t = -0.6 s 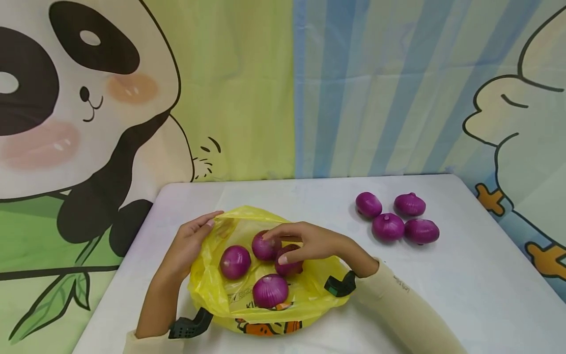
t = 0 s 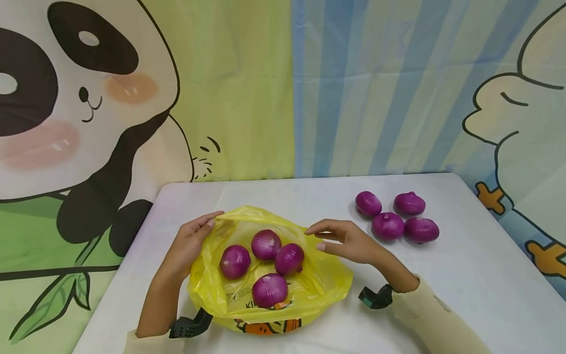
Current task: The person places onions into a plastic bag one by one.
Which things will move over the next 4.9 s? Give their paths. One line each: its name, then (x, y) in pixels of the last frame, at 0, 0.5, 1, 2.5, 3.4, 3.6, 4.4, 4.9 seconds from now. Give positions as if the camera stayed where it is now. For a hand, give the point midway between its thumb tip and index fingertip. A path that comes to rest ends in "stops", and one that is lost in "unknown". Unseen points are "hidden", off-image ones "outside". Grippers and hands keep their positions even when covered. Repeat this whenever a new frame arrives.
purple onion: (387, 226) (387, 226) (387, 226) (380, 225) (369, 220) (364, 218) (339, 204) (312, 205)
right hand: (311, 241) (340, 230) (374, 215) (375, 220) (364, 215) (359, 214) (334, 202) (306, 204)

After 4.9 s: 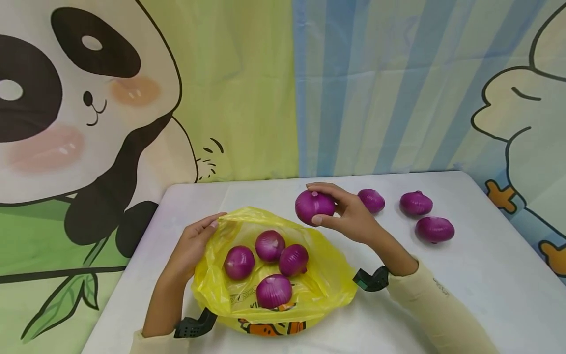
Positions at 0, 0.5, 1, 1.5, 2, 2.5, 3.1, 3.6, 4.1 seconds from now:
purple onion: (315, 206) (286, 217) (262, 242) (255, 247) (256, 250) (260, 261) (255, 265) stops
right hand: (309, 205) (278, 216) (252, 242) (242, 249) (243, 251) (246, 257) (252, 255) (260, 242) (273, 225)

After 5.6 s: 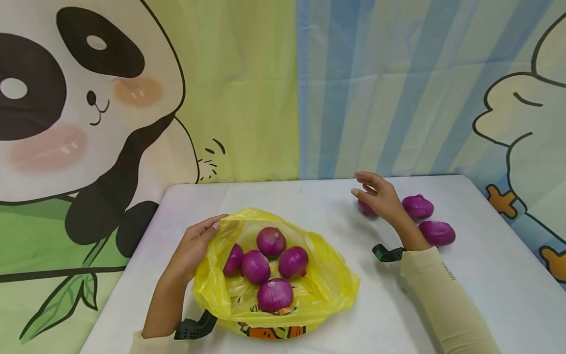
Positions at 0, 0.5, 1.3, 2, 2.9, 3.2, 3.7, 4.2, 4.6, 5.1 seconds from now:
purple onion: (367, 206) (367, 206) (372, 203) (370, 201) (331, 201) (321, 205) (309, 207) (285, 224) (264, 245) (263, 239)
right hand: (353, 183) (366, 181) (365, 194) (361, 191) (317, 201) (307, 207) (294, 208) (269, 227) (248, 248) (246, 242)

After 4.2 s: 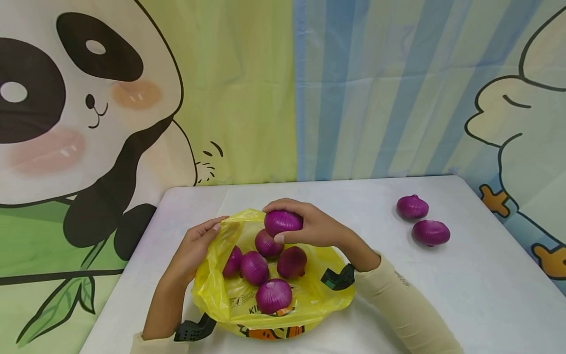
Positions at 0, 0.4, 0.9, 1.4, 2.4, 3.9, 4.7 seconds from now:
purple onion: (283, 223) (263, 244) (261, 239) (265, 231) (269, 225) (274, 226) (274, 226)
right hand: (268, 227) (247, 248) (244, 243) (249, 233) (262, 231) (350, 204) (403, 207)

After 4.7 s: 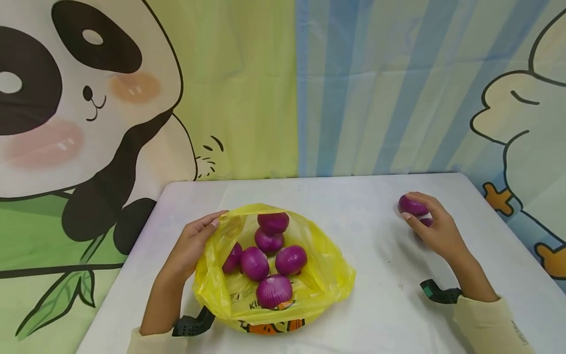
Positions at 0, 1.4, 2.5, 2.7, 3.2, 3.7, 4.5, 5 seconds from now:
purple onion: (425, 226) (431, 231) (392, 209) (379, 208) (355, 213) (320, 226) (282, 234) (252, 262)
right hand: (405, 205) (424, 224) (382, 206) (370, 206) (347, 213) (311, 227) (271, 238) (240, 265)

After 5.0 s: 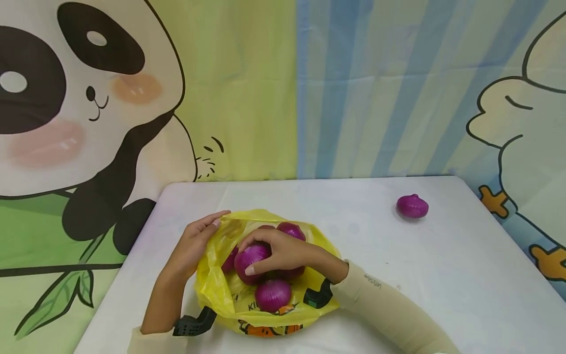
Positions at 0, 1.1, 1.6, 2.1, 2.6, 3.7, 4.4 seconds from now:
right hand: (241, 264) (235, 278) (253, 257) (291, 226) (344, 207) (416, 189) (408, 200)

